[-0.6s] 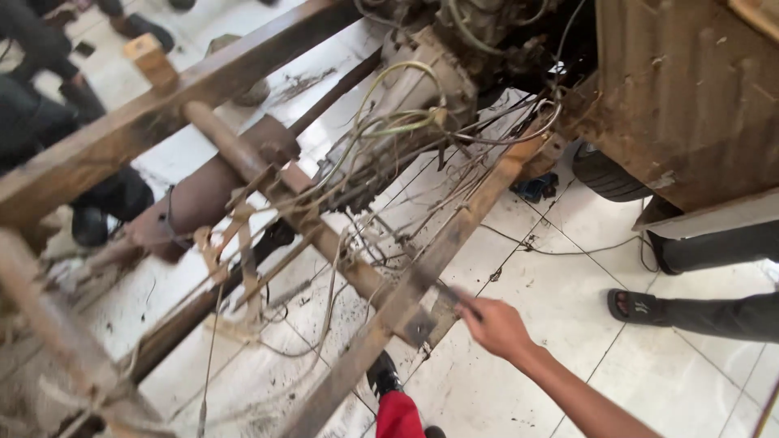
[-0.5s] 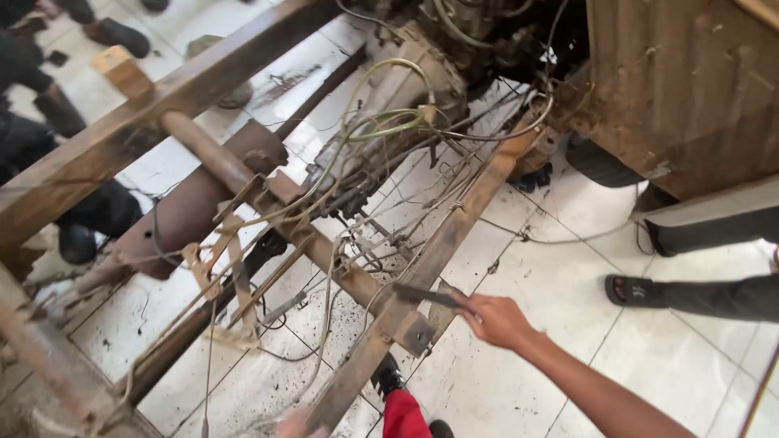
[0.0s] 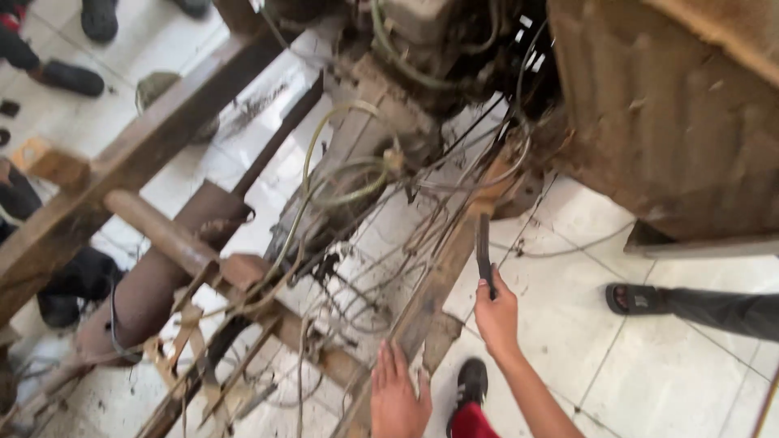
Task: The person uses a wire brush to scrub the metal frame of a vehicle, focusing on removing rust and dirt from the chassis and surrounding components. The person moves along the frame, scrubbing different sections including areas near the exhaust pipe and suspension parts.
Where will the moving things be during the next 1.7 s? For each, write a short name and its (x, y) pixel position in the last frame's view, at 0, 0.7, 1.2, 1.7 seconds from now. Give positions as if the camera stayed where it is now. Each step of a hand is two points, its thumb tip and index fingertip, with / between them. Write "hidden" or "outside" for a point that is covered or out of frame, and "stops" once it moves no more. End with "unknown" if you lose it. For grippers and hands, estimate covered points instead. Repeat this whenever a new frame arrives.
black wire brush: (484, 255) (485, 214) (494, 221) (503, 228)
left hand: (419, 373)/(389, 344) (413, 379)/(388, 344) (415, 377)/(388, 340) (433, 357)/(403, 328)
right hand: (481, 282)/(488, 263) (479, 221)/(474, 225) (595, 222)/(596, 215) (516, 260)/(522, 262)

